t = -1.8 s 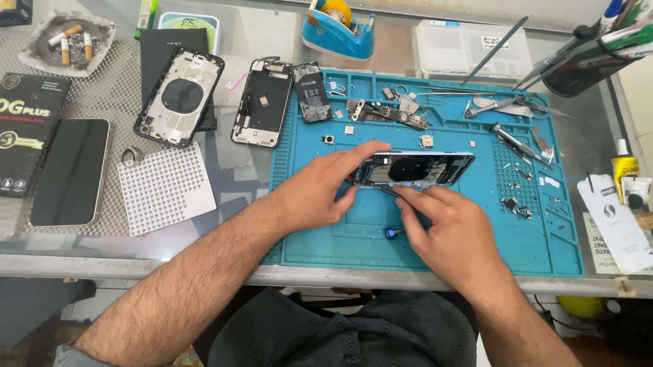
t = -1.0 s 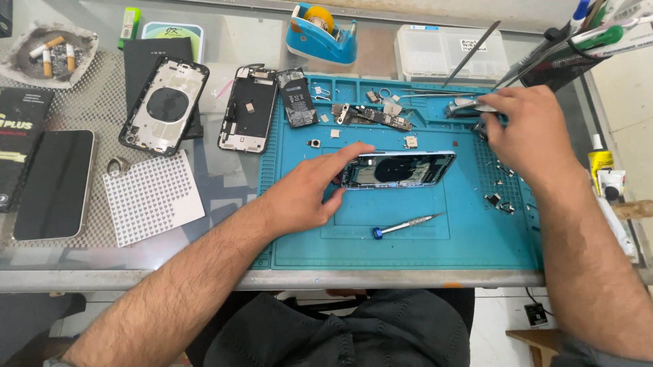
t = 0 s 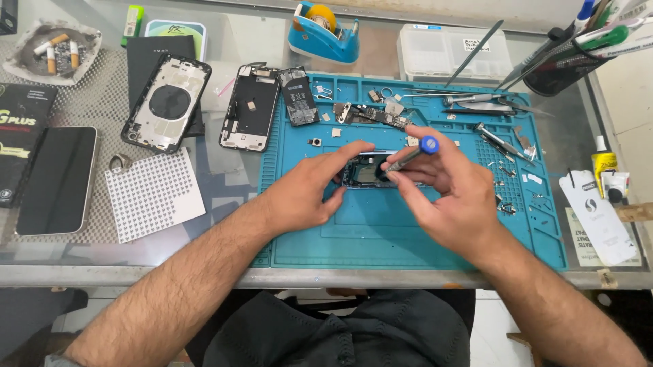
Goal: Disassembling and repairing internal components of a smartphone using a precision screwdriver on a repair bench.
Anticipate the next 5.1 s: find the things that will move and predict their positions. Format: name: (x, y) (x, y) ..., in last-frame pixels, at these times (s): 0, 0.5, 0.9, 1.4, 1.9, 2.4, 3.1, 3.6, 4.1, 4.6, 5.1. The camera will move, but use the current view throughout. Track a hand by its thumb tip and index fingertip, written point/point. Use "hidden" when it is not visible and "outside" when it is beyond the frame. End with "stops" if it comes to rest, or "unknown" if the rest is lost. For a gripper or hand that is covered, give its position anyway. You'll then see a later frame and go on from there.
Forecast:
blue-capped precision screwdriver: (408, 157) (380, 165) (374, 170) (375, 171) (375, 169) (375, 169) (427, 183) (439, 202) (433, 213) (438, 212) (437, 226)
right hand: (393, 181)/(409, 132) (376, 183)/(388, 146) (377, 182)/(382, 145) (379, 182)/(383, 145) (378, 183)/(383, 146) (380, 182)/(386, 145) (421, 200)/(432, 169) (428, 215)/(432, 195) (417, 225)/(424, 212) (422, 224)/(429, 211) (418, 237)/(428, 227)

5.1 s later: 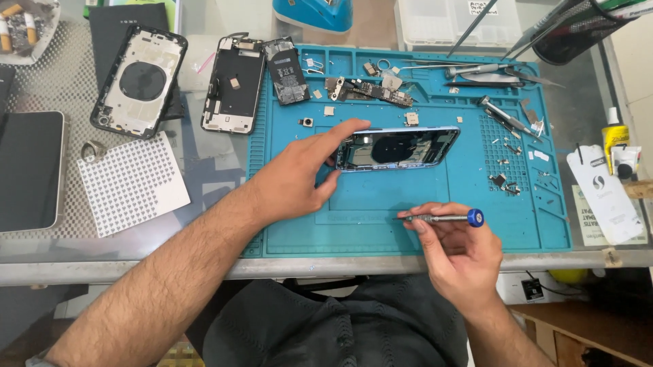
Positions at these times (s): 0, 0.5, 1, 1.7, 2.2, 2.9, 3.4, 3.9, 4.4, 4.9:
blue-capped precision screwdriver: (442, 218) (440, 223) (441, 222) (446, 219) (420, 141) (378, 144) stops
right hand: (418, 224)/(429, 213) (416, 228)/(428, 220) (418, 227)/(430, 220) (422, 223)/(432, 212) (401, 165)/(423, 111) (366, 159)/(387, 115) (362, 160)/(382, 117) stops

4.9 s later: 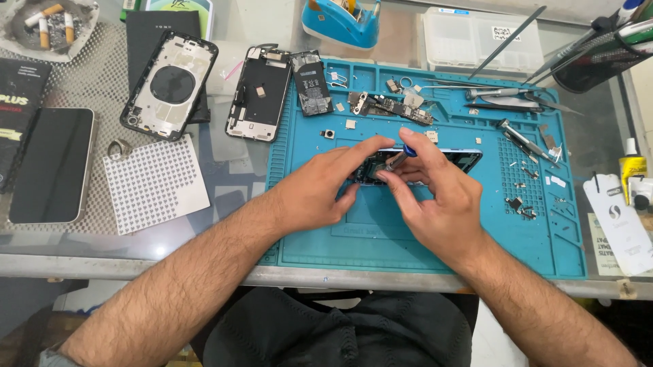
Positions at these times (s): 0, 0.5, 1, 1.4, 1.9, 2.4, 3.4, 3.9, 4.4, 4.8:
blue-capped precision screwdriver: (398, 160) (397, 155) (398, 149) (398, 153) (397, 152) (396, 158) (397, 158) (416, 188) (413, 180) (415, 187)
right hand: (383, 173)/(405, 134) (384, 166)/(401, 130) (395, 157)/(399, 125) (397, 156)/(400, 129) (394, 157)/(399, 128) (387, 156)/(398, 132) (385, 160)/(396, 135) (416, 183)/(429, 158) (400, 197)/(428, 150) (399, 207)/(430, 158)

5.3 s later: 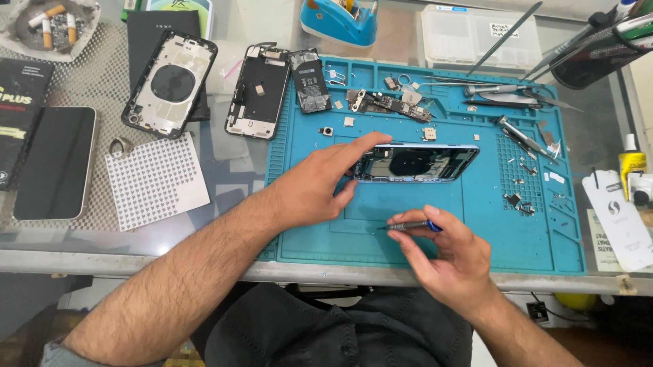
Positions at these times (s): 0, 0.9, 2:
blue-capped precision screwdriver: (410, 225) (410, 227) (388, 156)
right hand: (396, 239)/(427, 207) (396, 242)/(428, 208) (374, 169)/(393, 131)

